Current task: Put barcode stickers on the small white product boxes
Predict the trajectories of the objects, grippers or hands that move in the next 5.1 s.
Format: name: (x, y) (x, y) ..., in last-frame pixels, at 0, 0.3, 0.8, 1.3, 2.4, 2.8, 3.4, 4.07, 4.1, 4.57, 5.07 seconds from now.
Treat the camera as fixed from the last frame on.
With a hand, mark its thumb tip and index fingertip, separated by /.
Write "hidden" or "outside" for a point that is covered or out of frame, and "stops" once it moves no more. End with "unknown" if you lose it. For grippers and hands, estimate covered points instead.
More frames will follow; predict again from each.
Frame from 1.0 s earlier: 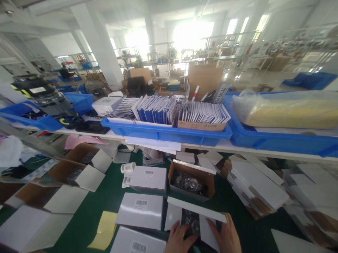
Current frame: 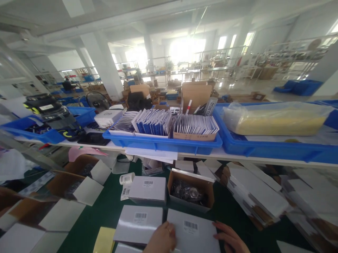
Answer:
white product box with barcode: (193, 232) (191, 235) (193, 235) (191, 237) (200, 235) stops
left hand: outside/(177, 248) outside/(186, 218) outside/(186, 222) (180, 240)/(186, 221) (129, 246)/(140, 211) (123, 240)/(137, 211) (120, 243)/(136, 213) (118, 212)/(124, 200) (118, 206)/(122, 197) (124, 222)/(125, 229) (119, 215)/(123, 214)
right hand: (220, 242)/(210, 236) (208, 246)/(193, 224) outside/(194, 229) (206, 245)/(195, 227) (139, 250)/(141, 212) (141, 247)/(142, 209) (154, 246)/(149, 210) (156, 218)/(158, 204) (156, 213)/(160, 206) (145, 221)/(140, 213) (140, 238)/(141, 213)

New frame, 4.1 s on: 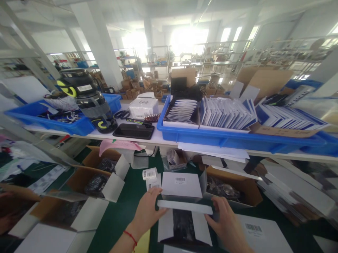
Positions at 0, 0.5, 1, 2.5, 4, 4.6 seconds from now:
left hand: (162, 205)/(162, 195) (173, 223)/(174, 230) (164, 214)/(168, 214) (164, 207)/(170, 209) (166, 237)/(165, 209) (166, 246)/(178, 217)
right hand: (208, 213)/(209, 205) (186, 219)/(176, 210) (179, 235)/(173, 210) (176, 238)/(174, 208) (209, 245)/(198, 229) (201, 250)/(184, 226)

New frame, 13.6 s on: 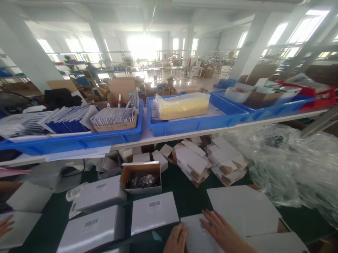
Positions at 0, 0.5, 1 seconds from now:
left hand: (182, 239)/(187, 226) (191, 234)/(193, 220) (193, 230)/(194, 218)
right hand: (220, 249)/(199, 221) outside/(198, 218) (215, 237)/(199, 213)

